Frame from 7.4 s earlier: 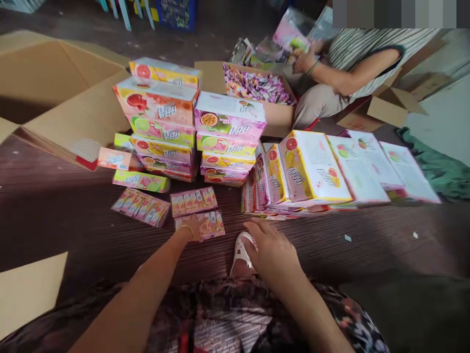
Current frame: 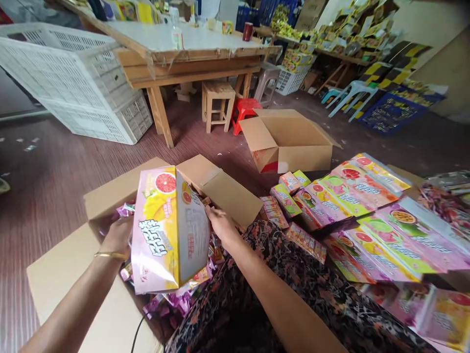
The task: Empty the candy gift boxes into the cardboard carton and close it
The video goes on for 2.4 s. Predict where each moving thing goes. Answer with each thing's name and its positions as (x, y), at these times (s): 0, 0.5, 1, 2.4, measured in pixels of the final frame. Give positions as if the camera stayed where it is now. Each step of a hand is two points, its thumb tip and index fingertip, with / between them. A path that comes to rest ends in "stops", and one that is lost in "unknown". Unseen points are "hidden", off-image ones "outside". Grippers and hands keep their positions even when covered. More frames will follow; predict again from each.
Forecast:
pink and yellow grapefruit candy gift box: (169, 230) (155, 222) (156, 209) (197, 204)
right hand: (206, 206)/(201, 220) (173, 223)/(178, 199) (185, 201)/(172, 193) (229, 194)/(216, 195)

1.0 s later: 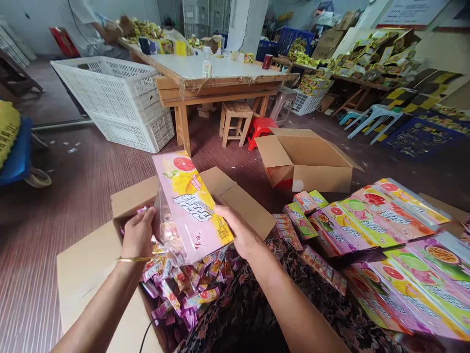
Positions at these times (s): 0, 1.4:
pink and yellow grapefruit candy gift box: (187, 211) (220, 210)
right hand: (213, 206)/(200, 198) (251, 204)/(238, 204)

